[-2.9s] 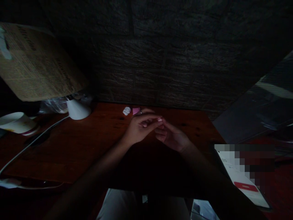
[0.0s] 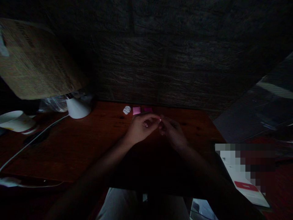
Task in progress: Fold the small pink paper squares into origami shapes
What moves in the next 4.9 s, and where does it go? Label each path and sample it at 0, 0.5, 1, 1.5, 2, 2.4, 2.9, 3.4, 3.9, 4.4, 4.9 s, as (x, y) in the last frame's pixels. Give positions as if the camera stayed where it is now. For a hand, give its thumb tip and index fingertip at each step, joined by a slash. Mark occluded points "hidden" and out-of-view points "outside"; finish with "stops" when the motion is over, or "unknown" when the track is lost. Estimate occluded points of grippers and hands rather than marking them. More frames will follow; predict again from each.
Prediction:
small light pink folded paper: (161, 120) (160, 119) (159, 118) stops
left hand: (158, 122)/(161, 119) (158, 120)/(161, 117) (159, 119)/(159, 118) (159, 117)/(159, 116) (160, 117)/(159, 116) (159, 117)/(157, 117) (160, 116)/(159, 118) (158, 117)/(157, 117) (161, 120)/(160, 115) (159, 118)/(158, 114) (157, 120)/(161, 117)
right hand: (160, 114)/(159, 124) (160, 115)/(159, 122) (160, 117)/(158, 121) (160, 115)/(161, 119) (160, 116)/(159, 119) (159, 117)/(158, 119) (161, 116)/(159, 118) (159, 117)/(158, 116) (160, 117)/(159, 116) (162, 120)/(155, 116) (162, 120)/(158, 119)

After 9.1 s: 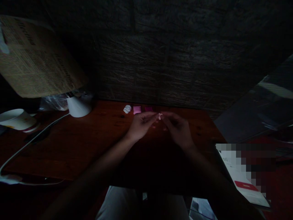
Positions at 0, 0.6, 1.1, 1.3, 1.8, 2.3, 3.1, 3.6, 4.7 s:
right hand: (160, 116)/(158, 115) (160, 116)/(159, 115) (160, 116)/(160, 113) (160, 116)/(158, 113) (161, 117)/(159, 116) (161, 117)/(158, 115) (159, 118)/(159, 116) (160, 118)/(157, 117) (156, 122)/(156, 117)

